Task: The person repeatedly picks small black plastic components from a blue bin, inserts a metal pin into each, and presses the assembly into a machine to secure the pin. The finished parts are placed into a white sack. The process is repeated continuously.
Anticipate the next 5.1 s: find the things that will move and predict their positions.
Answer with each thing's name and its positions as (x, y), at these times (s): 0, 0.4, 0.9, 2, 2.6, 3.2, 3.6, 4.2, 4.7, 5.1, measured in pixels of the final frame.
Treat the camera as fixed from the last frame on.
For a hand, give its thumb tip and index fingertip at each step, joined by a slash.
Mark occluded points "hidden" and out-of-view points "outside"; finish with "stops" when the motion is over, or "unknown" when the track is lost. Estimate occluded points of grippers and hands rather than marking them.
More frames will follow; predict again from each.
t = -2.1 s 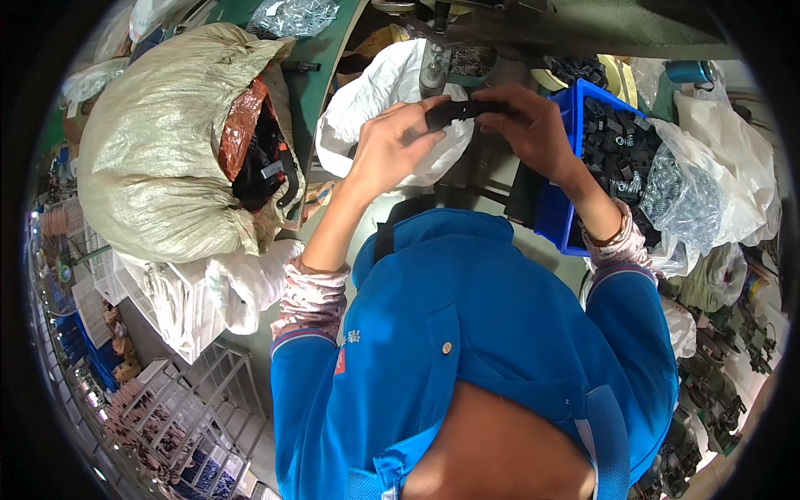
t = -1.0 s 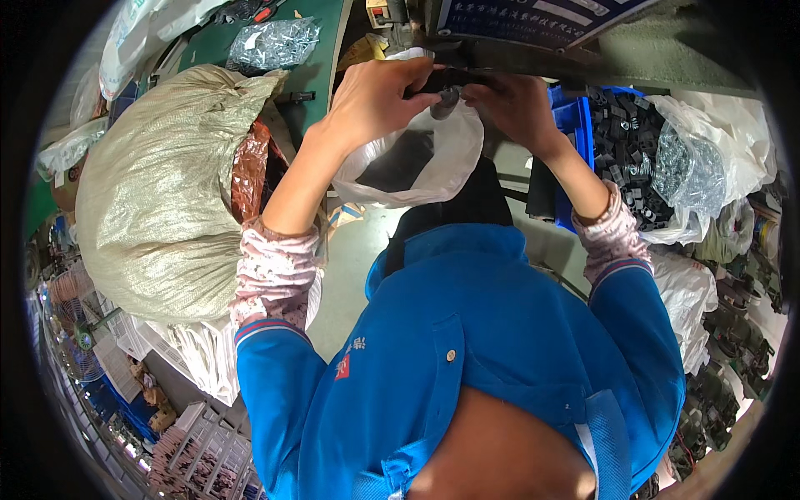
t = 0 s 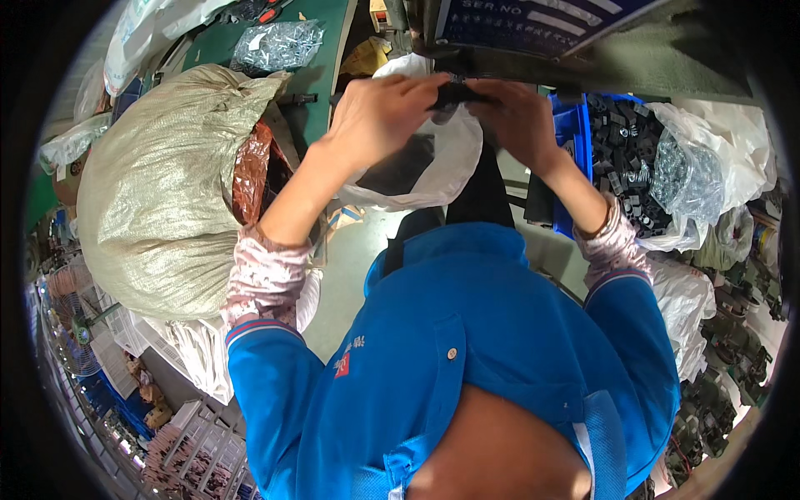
black plastic handle assembly: (455, 92) (450, 87) (454, 86) (444, 91) (442, 90) (441, 84) (444, 101) hidden hidden hidden
curved black plastic handle: hidden hidden hidden hidden hidden hidden hidden (308, 208) (280, 218) (457, 189)
left hand: (427, 112)/(439, 86) (428, 108)/(437, 79) (441, 105)/(434, 87) (425, 115)/(423, 94) (425, 114)/(428, 94) (421, 116)/(421, 95) (425, 133)/(421, 110) (306, 226)/(297, 213) (284, 231)/(282, 218) (431, 213)/(445, 194)
right hand: (475, 106)/(472, 85) (475, 104)/(473, 82) (479, 100)/(474, 80) (472, 84)/(463, 75) (469, 89)/(464, 79) (470, 67)/(463, 58) (474, 70)/(477, 63) (476, 64)/(469, 60) (454, 73)/(447, 72) (495, 174)/(487, 149)

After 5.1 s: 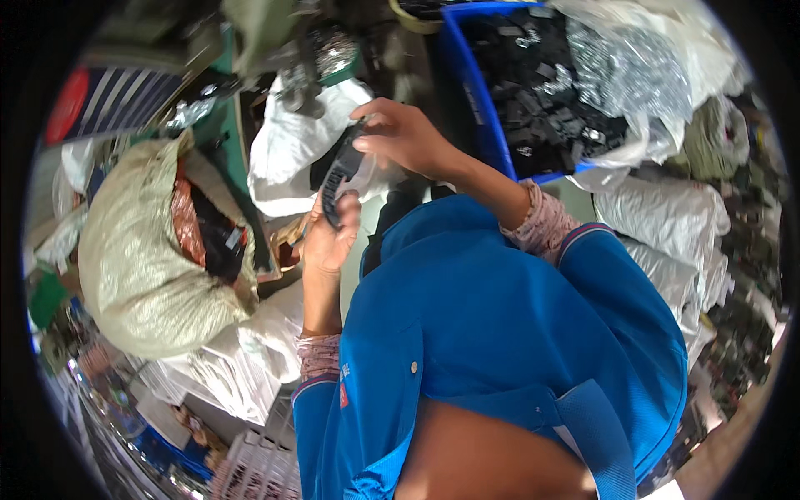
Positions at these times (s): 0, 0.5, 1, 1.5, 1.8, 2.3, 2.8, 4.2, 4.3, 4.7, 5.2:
curved black plastic handle: (340, 172) (461, 111) (500, 116) (474, 108) (470, 119) (484, 158) (411, 128) (382, 170) (387, 173) (399, 185) (406, 183)
small black plastic slider: hidden hidden (536, 117) (509, 121) (497, 129) (506, 137) (450, 130) (410, 101) (406, 96) (405, 113) (409, 129)
small metal coil spring: hidden hidden hidden hidden hidden (522, 136) hidden (401, 114) (396, 112) (400, 132) hidden
left hand: (329, 203)/(340, 180) (486, 121)/(482, 118) (532, 131)/(521, 106) (499, 114)/(493, 105) (495, 124)/(486, 113) (502, 120)/(503, 116) (437, 128)/(431, 115) (372, 141)/(376, 133) (376, 143)/(383, 128) (403, 156)/(400, 131) (410, 154)/(411, 138)
right hand: (361, 146)/(353, 125) (533, 123)/(541, 107) (545, 134)/(539, 118) (554, 129)/(548, 120) (533, 153)/(534, 141) (533, 144)/(532, 130) (453, 147)/(433, 89) (424, 84)/(410, 79) (421, 79)/(409, 74) (413, 96)/(405, 91) (416, 116)/(410, 111)

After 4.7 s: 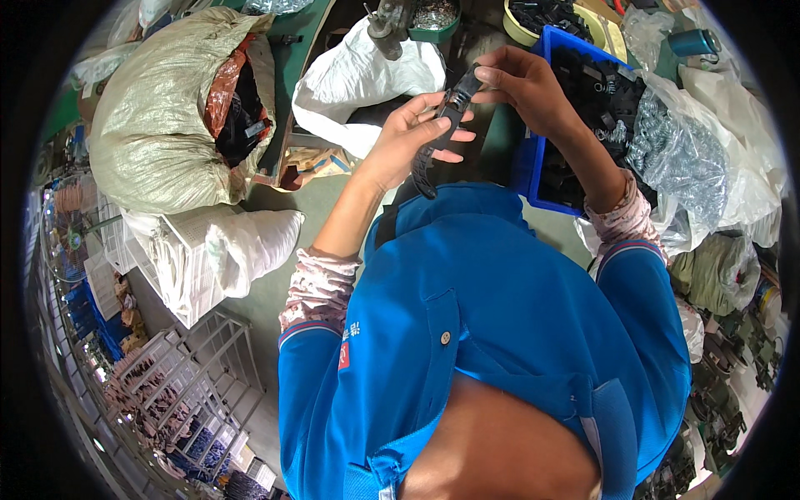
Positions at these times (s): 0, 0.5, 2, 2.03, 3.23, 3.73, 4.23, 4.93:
curved black plastic handle: (431, 144) (438, 146) (410, 69) (408, 68) (361, 28) (375, 25) (381, 28) (363, 21)
black plastic end connector: hidden hidden (478, 27) (468, 32) (399, 23) (412, 24) (430, 31) (400, 15)
left hand: (447, 118)/(455, 99) (455, 120)/(462, 109) (417, 85)/(402, 91) (414, 84)/(399, 90) (351, 46)/(359, 23) (369, 33)/(373, 17) (357, 40)/(351, 27) (354, 36)/(348, 26)
right hand: (482, 72)/(476, 68) (475, 92)/(472, 87) (499, 28)/(484, 16) (489, 34)/(474, 22) (397, 31)/(390, 17) (408, 27)/(405, 20) (440, 36)/(430, 26) (443, 33)/(443, 18)

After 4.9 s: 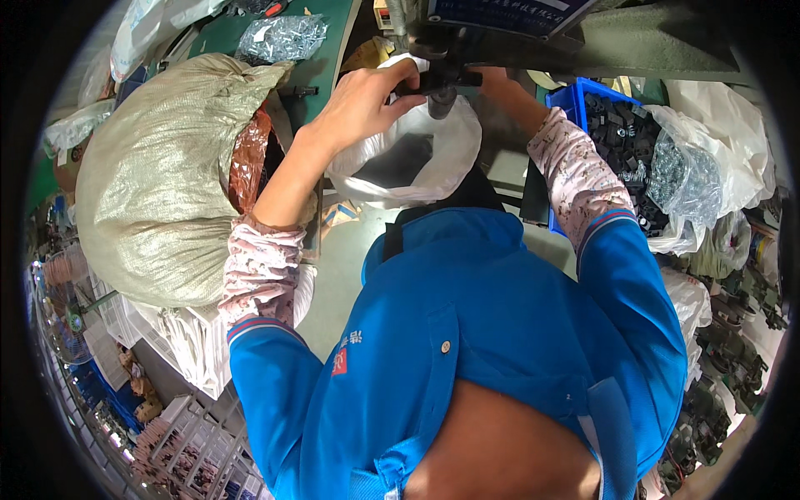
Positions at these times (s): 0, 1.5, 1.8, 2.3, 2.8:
left hand: (419, 100)/(408, 85) (358, 118)/(359, 111) (313, 97)/(311, 71) (333, 110)/(328, 82) (293, 200)/(287, 186)
right hand: (469, 79)/(464, 60) (458, 75)/(453, 74) (461, 78)/(458, 78) (466, 93)/(460, 81) (412, 173)/(399, 166)

